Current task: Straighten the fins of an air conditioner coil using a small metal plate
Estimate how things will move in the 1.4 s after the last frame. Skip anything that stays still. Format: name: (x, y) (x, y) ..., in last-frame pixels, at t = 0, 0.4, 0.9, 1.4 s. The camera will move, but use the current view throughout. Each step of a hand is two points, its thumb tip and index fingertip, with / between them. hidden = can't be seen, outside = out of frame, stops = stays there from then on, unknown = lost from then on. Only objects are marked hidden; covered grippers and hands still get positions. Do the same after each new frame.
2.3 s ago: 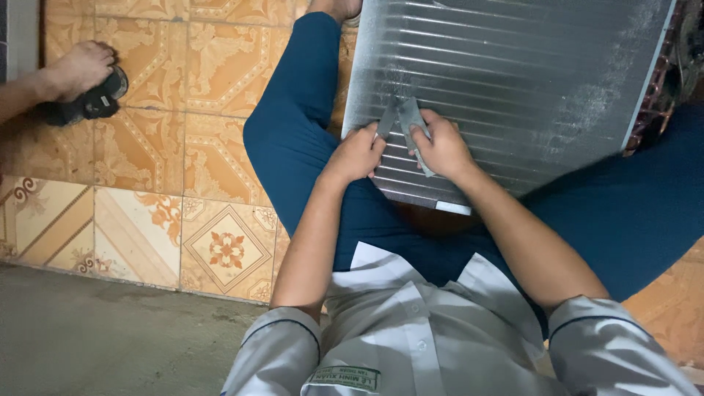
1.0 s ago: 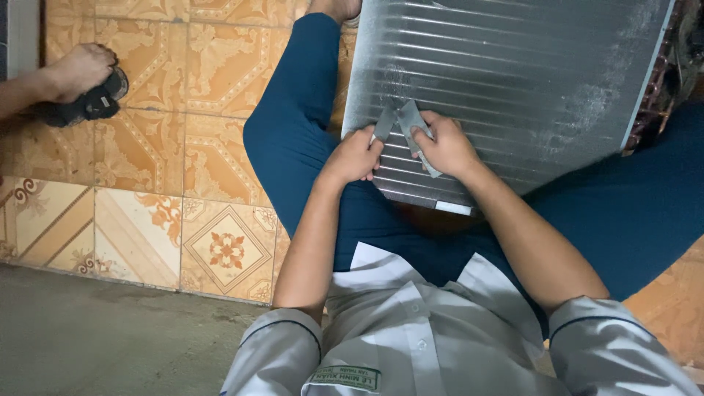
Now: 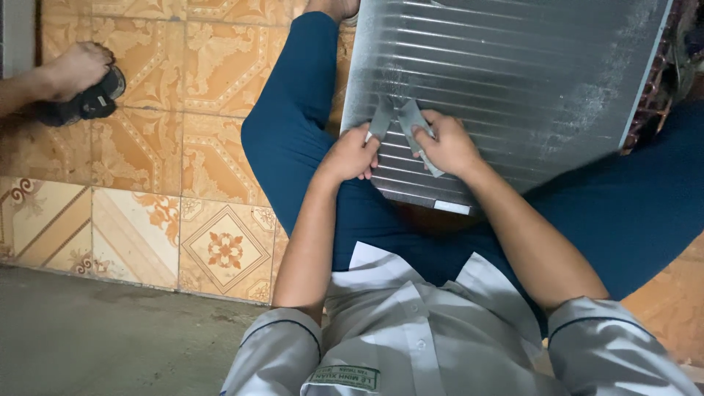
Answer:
narrow gray metal plate: (380, 120) (381, 124) (381, 125) (366, 106)
wide gray metal plate: (418, 135) (416, 136) (416, 137) (435, 111)
left hand: (374, 139)/(378, 146) (375, 143)/(378, 146) (376, 145)/(377, 147) (364, 128)/(367, 126)
right hand: (410, 135)/(408, 126) (412, 134)/(408, 126) (407, 137)/(411, 127) (432, 110)/(427, 97)

